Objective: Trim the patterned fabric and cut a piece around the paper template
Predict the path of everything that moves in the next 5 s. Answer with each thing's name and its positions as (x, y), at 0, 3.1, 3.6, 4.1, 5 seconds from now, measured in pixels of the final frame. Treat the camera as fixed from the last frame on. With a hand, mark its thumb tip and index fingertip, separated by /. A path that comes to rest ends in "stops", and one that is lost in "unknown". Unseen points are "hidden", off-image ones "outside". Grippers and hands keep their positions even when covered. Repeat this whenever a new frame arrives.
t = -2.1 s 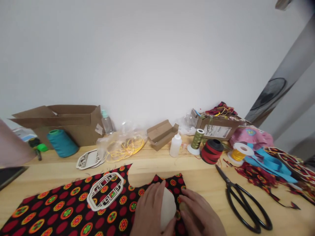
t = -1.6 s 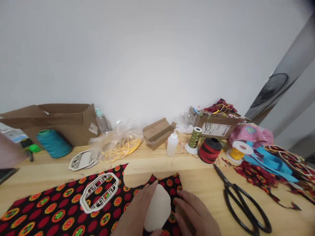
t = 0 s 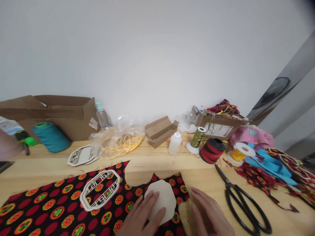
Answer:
plain cream template: (160, 202) (160, 206) (180, 169) (172, 180) (171, 181)
right hand: (195, 207)/(190, 195) (165, 232)/(160, 185) (188, 185)/(182, 163) (169, 195)/(177, 164) (168, 195)/(175, 165)

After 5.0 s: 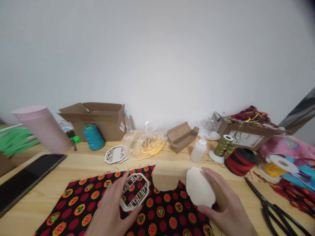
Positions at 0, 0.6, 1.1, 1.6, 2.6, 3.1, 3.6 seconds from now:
plain cream template: (200, 187) (195, 198) (192, 201) (200, 187) (216, 212) (167, 181) (163, 182)
cream lattice cutout frame: (134, 191) (134, 190) (135, 190) (128, 185) hidden hidden hidden
black fabric with red and orange circles: (136, 213) (136, 213) (136, 213) (136, 213) (160, 216) (164, 214) (168, 215)
left hand: (135, 199)/(127, 172) (134, 198)/(125, 171) (136, 199)/(130, 173) (130, 191)/(117, 168) unknown
right hand: (198, 201)/(204, 171) (196, 217)/(196, 177) (196, 229)/(192, 180) (200, 204)/(202, 171) (227, 235)/(212, 190) (166, 201)/(166, 165) (166, 204)/(164, 165)

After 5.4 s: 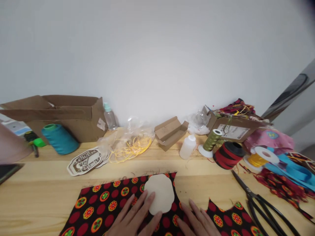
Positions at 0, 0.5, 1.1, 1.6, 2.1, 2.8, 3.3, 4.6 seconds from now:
left hand: (150, 227)/(163, 213) (149, 223)/(166, 214) (145, 224)/(151, 194) (150, 230)/(154, 193) (145, 213)/(153, 191) (133, 211)/(146, 186) unknown

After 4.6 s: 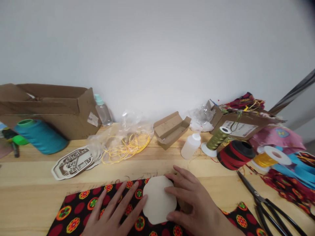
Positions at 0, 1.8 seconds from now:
right hand: (168, 221)/(164, 190) (166, 230)/(167, 180)

